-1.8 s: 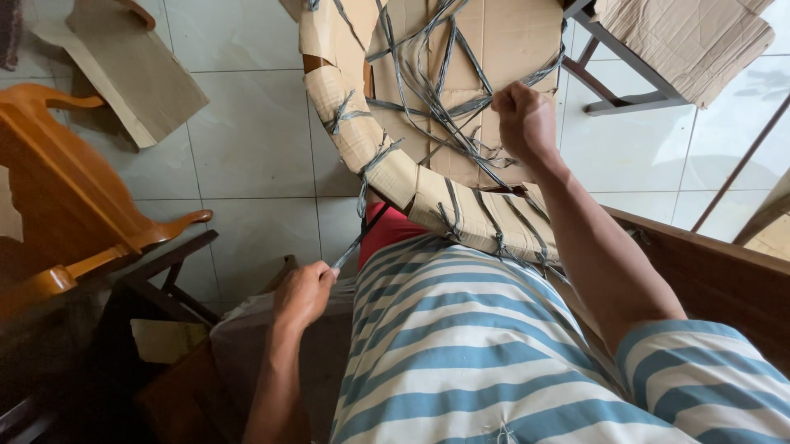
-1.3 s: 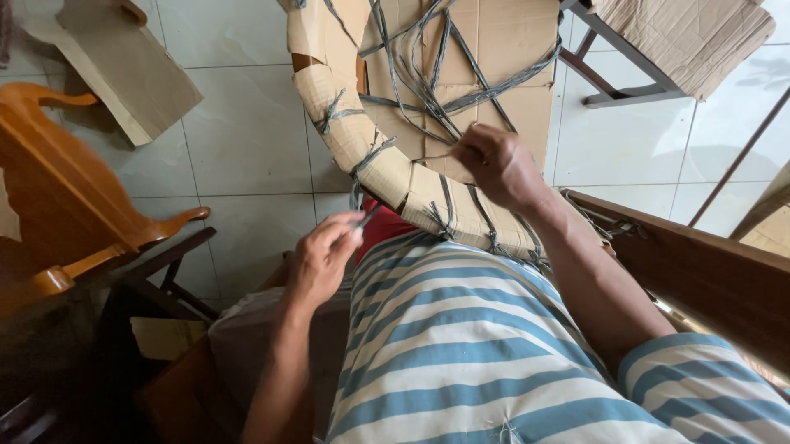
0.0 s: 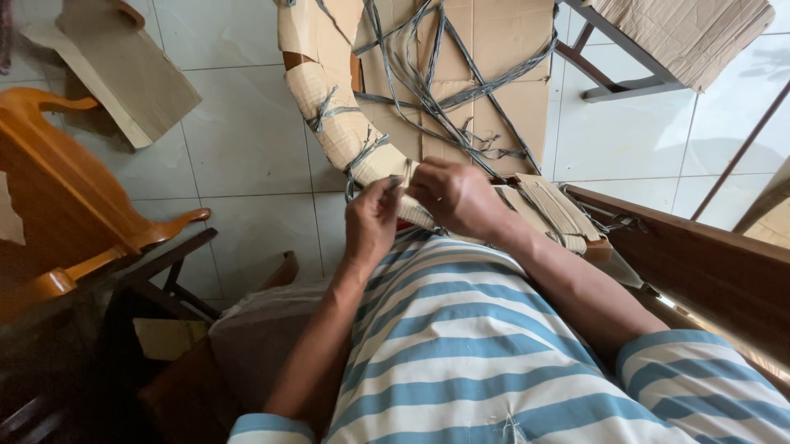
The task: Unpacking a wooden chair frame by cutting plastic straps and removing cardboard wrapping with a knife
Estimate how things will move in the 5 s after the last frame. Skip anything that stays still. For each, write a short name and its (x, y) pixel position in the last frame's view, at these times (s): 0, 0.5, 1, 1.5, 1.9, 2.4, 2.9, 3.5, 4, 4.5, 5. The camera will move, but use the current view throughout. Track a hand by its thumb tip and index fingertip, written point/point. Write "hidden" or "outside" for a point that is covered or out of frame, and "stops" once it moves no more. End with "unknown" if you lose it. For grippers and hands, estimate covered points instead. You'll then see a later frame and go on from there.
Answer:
gray plastic strap: (405, 175) (396, 188) (394, 188) (386, 191) (378, 194) (382, 196) (383, 196) (373, 192) (391, 188) stops
left hand: (399, 189)/(404, 183) (406, 191)/(406, 191) (380, 184)/(385, 202) (377, 178)/(384, 195) (373, 168)/(382, 188) (374, 165)/(375, 169) (400, 208)/(379, 203) (371, 202)/(372, 208) (373, 200)/(380, 202) (390, 185)/(396, 180) (382, 171)/(384, 178)
right hand: (408, 190)/(416, 195) (398, 180)/(387, 181) (402, 175)/(401, 176) (380, 199)/(375, 177) (381, 194)/(388, 189) (385, 199)/(393, 203) (388, 189)/(384, 196) (383, 179)/(376, 180) (403, 175)/(405, 176) (405, 192)/(403, 189) (410, 187)/(401, 190)

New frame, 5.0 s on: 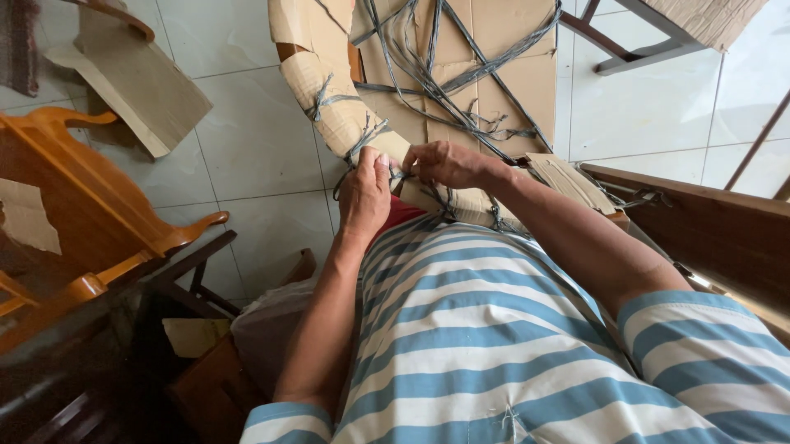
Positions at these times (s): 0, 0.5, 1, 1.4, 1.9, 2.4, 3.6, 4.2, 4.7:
gray plastic strap: (399, 174) (397, 173) (399, 172) (395, 166) (383, 176) (384, 187) (391, 177) (397, 166) (396, 151)
left hand: (383, 157)/(386, 165) (385, 155)/(385, 163) (377, 152)/(378, 159) (373, 151)/(375, 159) (364, 195)/(377, 203) (366, 221)/(379, 232) (386, 207)/(380, 183) (381, 173)/(388, 186) (397, 160)/(394, 164)
right hand: (415, 174)/(406, 177) (412, 169)/(407, 176) (413, 172)/(409, 167) (403, 161)/(409, 166) (395, 159)/(393, 160) (407, 160)/(402, 169) (398, 150)/(402, 163) (398, 154)/(398, 163) (393, 159)/(404, 158)

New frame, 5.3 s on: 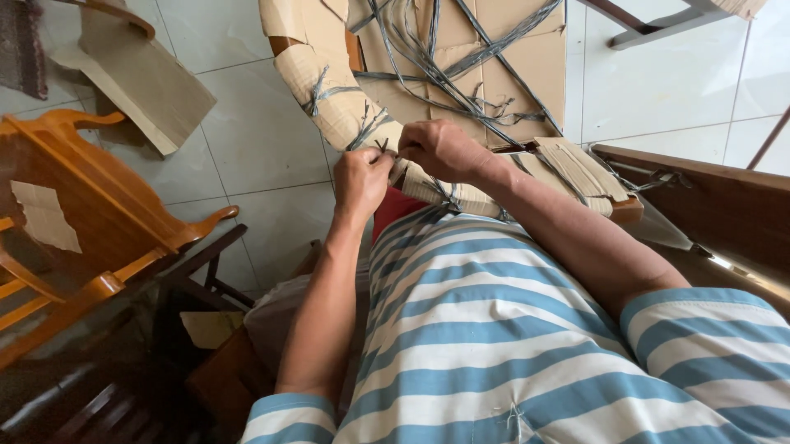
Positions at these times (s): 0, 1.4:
gray plastic strap: (391, 153) (407, 161)
left hand: (387, 157)/(389, 170) (394, 158)/(402, 157)

